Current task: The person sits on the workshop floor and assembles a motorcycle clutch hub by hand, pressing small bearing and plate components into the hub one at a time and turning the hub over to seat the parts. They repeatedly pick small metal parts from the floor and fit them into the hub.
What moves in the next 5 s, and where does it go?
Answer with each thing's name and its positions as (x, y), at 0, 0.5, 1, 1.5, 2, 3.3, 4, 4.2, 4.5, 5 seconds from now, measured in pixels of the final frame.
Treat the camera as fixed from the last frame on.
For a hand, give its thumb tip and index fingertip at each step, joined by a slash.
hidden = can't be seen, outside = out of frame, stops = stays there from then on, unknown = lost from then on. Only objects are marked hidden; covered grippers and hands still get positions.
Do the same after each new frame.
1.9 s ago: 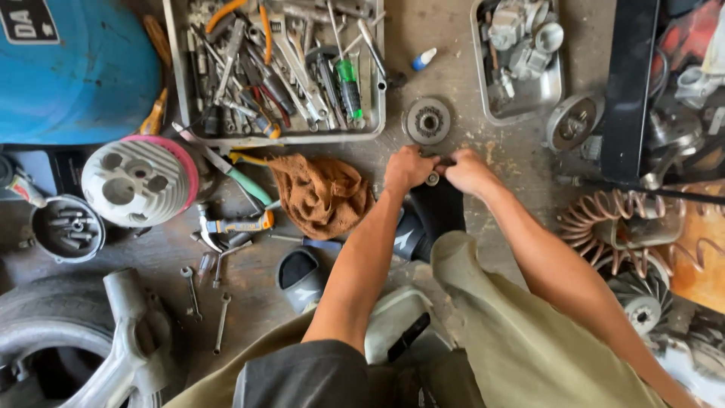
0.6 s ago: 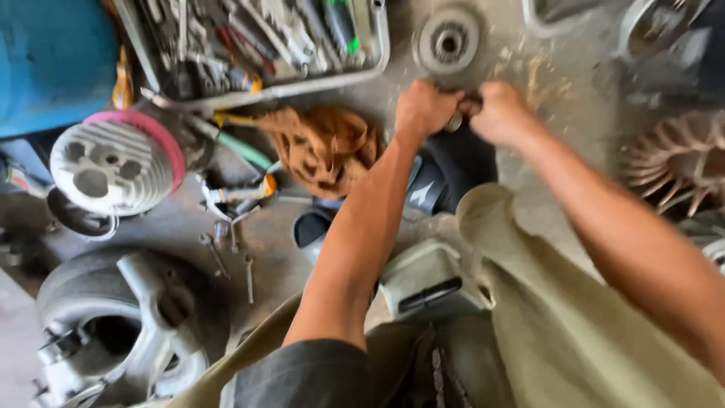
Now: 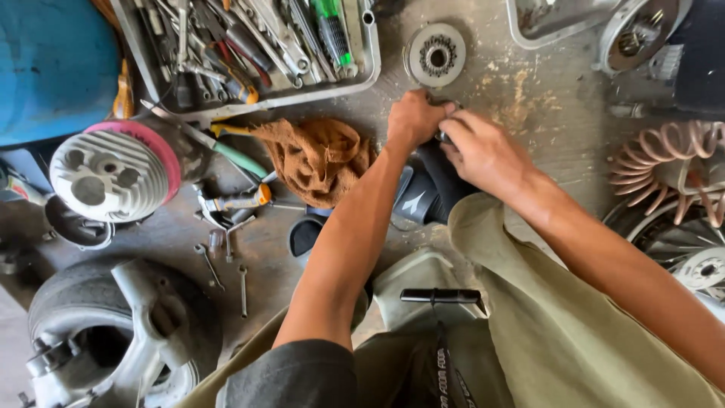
round clutch hub with spring cups: (445, 120) (444, 121) (440, 121) (444, 118) hidden hidden (432, 115) (426, 116) (430, 125) (414, 147)
perforated clutch plate with center boss: hidden hidden hidden hidden hidden hidden (428, 123) (424, 122) (426, 131) (414, 146)
small metal sleeve nut: hidden hidden hidden hidden hidden hidden (466, 101) (466, 118) (458, 131) (451, 137)
left hand: (454, 107)/(431, 104) (445, 111)/(428, 105) (449, 110)/(426, 106) (451, 106)/(430, 102) (457, 115)/(429, 110) (447, 104)/(422, 101) (441, 103)/(419, 95) (441, 102)/(417, 94) (445, 107)/(419, 97) (426, 126)/(405, 115)
right hand: (445, 145)/(444, 125) (441, 148)/(461, 138) (432, 144)/(458, 132) (435, 143)/(461, 131) (453, 148)/(453, 127) (431, 137)/(458, 130) (469, 105)/(469, 87) (447, 121)/(460, 120) (442, 136)/(451, 130) (435, 141)/(442, 130)

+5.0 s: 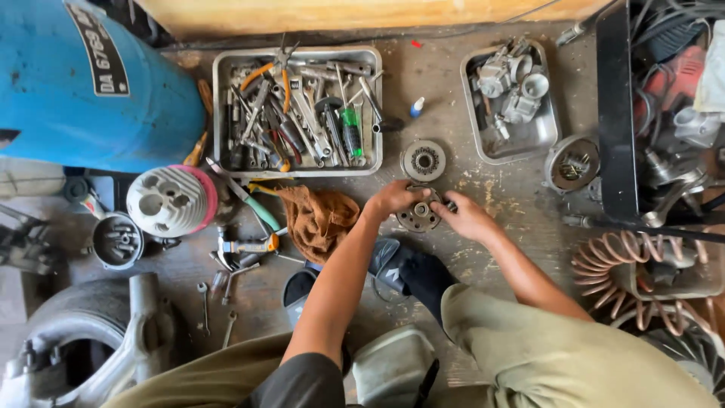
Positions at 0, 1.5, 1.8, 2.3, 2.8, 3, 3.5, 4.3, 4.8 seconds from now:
small metal sleeve nut: (450, 206) (468, 205) (463, 204) hidden hidden hidden hidden hidden hidden
left hand: (428, 192)/(415, 188) (422, 202)/(409, 198) (416, 198)/(405, 195) (408, 193)/(405, 198) (393, 190)/(394, 195) (391, 189)/(400, 192) (391, 189)/(400, 191) (404, 198)/(400, 197) (410, 191)/(404, 197)
right hand: (436, 205)/(443, 203) (464, 217)/(468, 193) (461, 213)/(462, 189) (417, 240)/(432, 176) (430, 235)/(419, 175) (434, 233)/(415, 176) (436, 231)/(412, 178) (427, 234)/(416, 181) (438, 181)/(441, 173)

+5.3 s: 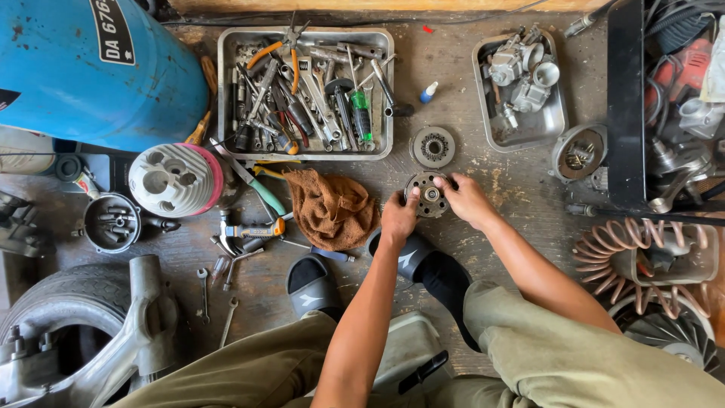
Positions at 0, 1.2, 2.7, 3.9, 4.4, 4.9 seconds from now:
perforated clutch plate with center boss: (431, 194) (428, 194) (466, 166) (491, 180) stops
left hand: (418, 187)/(409, 193) (393, 185)/(399, 185) stops
right hand: (438, 179)/(440, 185) (440, 223)/(413, 172) (465, 176)/(469, 156) (490, 188)/(500, 173) (461, 194)/(459, 186) (456, 183)/(453, 179)

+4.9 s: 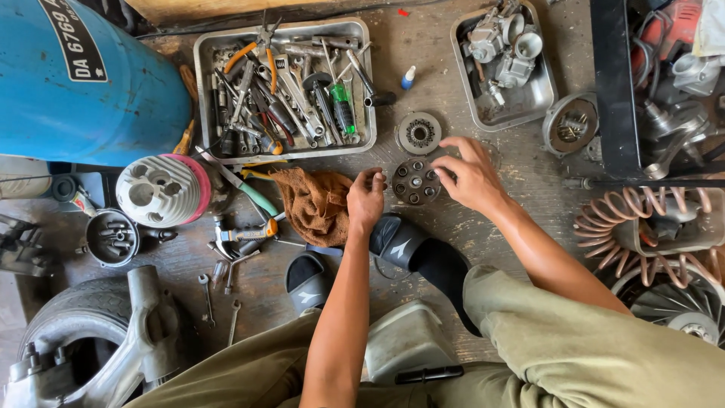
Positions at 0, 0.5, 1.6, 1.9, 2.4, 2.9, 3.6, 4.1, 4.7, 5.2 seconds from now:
small clutch coil spring: (431, 176) hidden (438, 153) (443, 154) (437, 154) (433, 164) (431, 168) (432, 167) (437, 157) (437, 154)
small clutch coil spring: hidden hidden hidden hidden hidden hidden (383, 177) (383, 174) (404, 164) (395, 165)
left hand: (379, 176)/(382, 172) (378, 177)/(382, 172) (375, 173)/(380, 166) (375, 171)/(380, 164) (401, 182)/(398, 175) (397, 176)/(397, 172) (393, 174)/(393, 170) (390, 172)/(392, 168) (399, 168)/(398, 161) (408, 172)/(391, 161)
right hand: (438, 170)/(434, 166) (419, 167)/(418, 167) (433, 166)/(441, 139) (436, 157)/(435, 149) (434, 162)/(432, 142) (426, 173)/(425, 154) (427, 180)/(424, 161) (428, 177)/(425, 159) (431, 162)/(430, 148) (430, 160)/(431, 141)

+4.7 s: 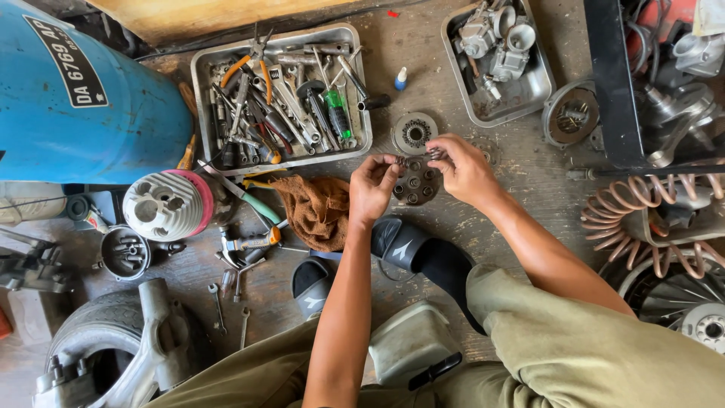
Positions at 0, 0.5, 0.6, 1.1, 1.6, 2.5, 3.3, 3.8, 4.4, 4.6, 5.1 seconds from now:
left hand: (396, 168)/(395, 161) (405, 171)/(388, 161) (404, 169)/(387, 158) (396, 164)/(398, 155) (394, 162)/(403, 146) (404, 180)/(406, 166) (401, 178)/(403, 164) (401, 179)/(404, 165) (395, 178)/(401, 162) (394, 178)/(400, 163) (393, 177)/(395, 162)
right hand: (427, 160)/(426, 145) (427, 158)/(426, 139) (428, 158)/(426, 139) (432, 155)/(428, 136) (429, 159)/(414, 147) (437, 173)/(435, 164) stops

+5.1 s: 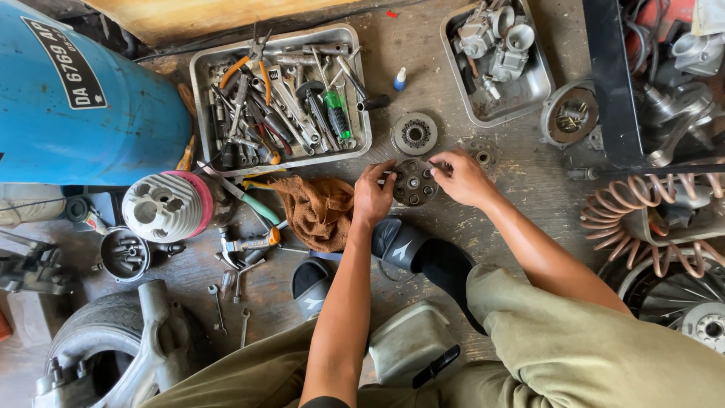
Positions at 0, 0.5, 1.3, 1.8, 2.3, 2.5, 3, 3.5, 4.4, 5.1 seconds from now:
left hand: (394, 176)/(395, 160) (394, 178)/(395, 163) (372, 165)/(376, 158) (368, 167)/(373, 157) (374, 170)/(377, 161) (379, 174)/(382, 167) (381, 174)/(384, 167) (382, 174)/(385, 168) (390, 182)/(390, 169) (389, 181)/(390, 168)
right hand: (434, 174)/(432, 162) (434, 173)/(432, 161) (490, 130)/(481, 126) (493, 146)/(484, 142) (474, 161)/(463, 153) (439, 166)/(435, 155) (420, 167)/(420, 166) (420, 168)/(422, 167) (419, 169)/(422, 170) (417, 209)/(412, 145)

